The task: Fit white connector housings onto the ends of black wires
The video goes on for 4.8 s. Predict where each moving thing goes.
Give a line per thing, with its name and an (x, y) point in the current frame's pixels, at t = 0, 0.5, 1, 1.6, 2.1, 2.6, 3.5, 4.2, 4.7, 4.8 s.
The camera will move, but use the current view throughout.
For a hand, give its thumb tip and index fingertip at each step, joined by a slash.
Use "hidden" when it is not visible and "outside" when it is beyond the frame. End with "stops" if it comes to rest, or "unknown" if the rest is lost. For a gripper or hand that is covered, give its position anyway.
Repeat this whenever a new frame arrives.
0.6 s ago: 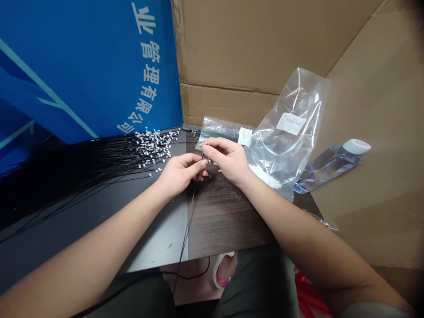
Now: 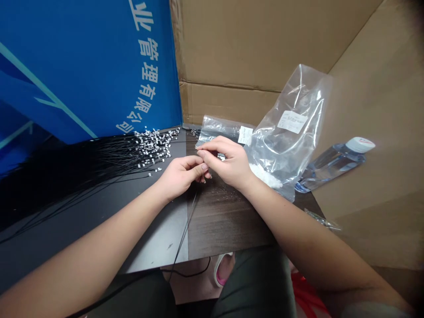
thin black wire: (186, 225) (189, 226) (190, 227) (206, 214) (220, 217) (220, 215) (217, 221) (216, 219) (215, 223) (215, 224)
left hand: (213, 167)/(209, 174) (214, 169)/(211, 177) (213, 164)/(209, 173) (202, 154)/(200, 160) (200, 158)/(201, 160) (199, 158)/(196, 163) (188, 145)/(185, 148) (188, 151)/(187, 147) (192, 152)/(188, 149) (193, 152)/(189, 149)
right hand: (201, 153)/(197, 154) (200, 152)/(197, 155) (199, 151)/(200, 156) (211, 140)/(212, 142) (214, 143)/(216, 145) (215, 138)/(216, 143) (205, 147)/(209, 152) (206, 147)/(211, 152) (201, 150)/(207, 155) (199, 151)/(206, 157)

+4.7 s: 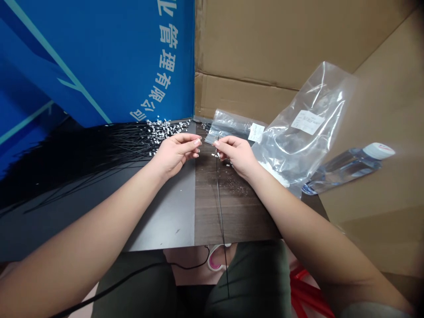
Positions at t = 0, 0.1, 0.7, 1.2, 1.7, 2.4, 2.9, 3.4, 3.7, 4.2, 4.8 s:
small white connector housing: (201, 140) (203, 141) (209, 147) (208, 148) (206, 151) (207, 150) (201, 148) (206, 149) stops
left hand: (204, 143)/(199, 140) (205, 144)/(201, 140) (213, 150)/(207, 148) (210, 149)/(205, 149) (207, 153)/(204, 155) (208, 150)/(205, 152) (204, 147)/(198, 147) (204, 150)/(202, 145) (205, 152)/(204, 146) (208, 150)/(204, 147) (209, 150)/(206, 152)
right hand: (213, 142)/(218, 148) (211, 143)/(216, 149) (209, 148)/(210, 153) (211, 148)/(213, 153) (209, 151)/(212, 155) (207, 153)/(209, 157) (207, 151)/(209, 154) (207, 150)/(209, 154) (207, 151)/(210, 156) (207, 148)/(212, 153) (207, 148)/(213, 154)

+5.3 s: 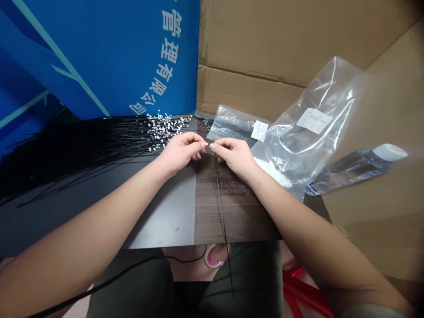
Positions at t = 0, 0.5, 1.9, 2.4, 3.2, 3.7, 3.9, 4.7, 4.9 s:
thin black wire: (223, 216) (224, 217) (227, 211) (228, 213) (230, 206) stops
right hand: (209, 146)/(214, 152) (210, 147)/(214, 152) (205, 158)/(209, 160) stops

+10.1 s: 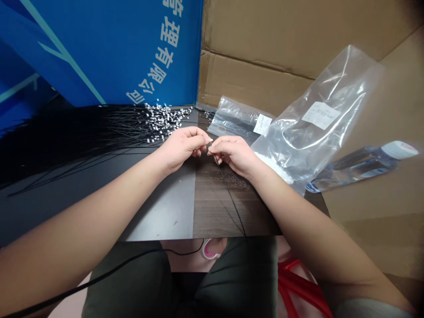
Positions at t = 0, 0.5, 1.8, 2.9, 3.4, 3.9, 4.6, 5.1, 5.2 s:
thin black wire: (231, 194) (230, 194) (228, 196) (226, 202) (227, 205) stops

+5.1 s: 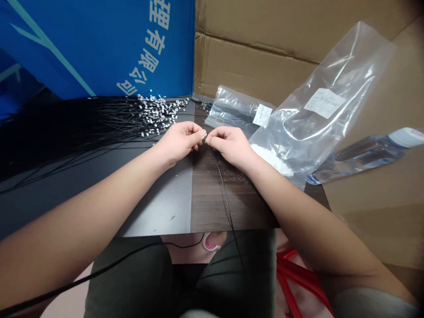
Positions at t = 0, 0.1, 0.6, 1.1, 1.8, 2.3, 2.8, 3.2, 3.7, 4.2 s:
thin black wire: (227, 200) (227, 201) (226, 201) (225, 197) (210, 200) (208, 204) (205, 202) (204, 201) (205, 202) (202, 201)
small white connector housing: (204, 138) (204, 138) (204, 137) (203, 133) (210, 127) (208, 130) (208, 131) (210, 133) stops
right hand: (207, 141)/(209, 145) (208, 140)/(209, 145) (206, 138)/(209, 144) (207, 136)/(202, 136) (213, 128)/(211, 130) (210, 131)/(209, 132) (210, 133)/(211, 136) (210, 133)/(213, 136) stops

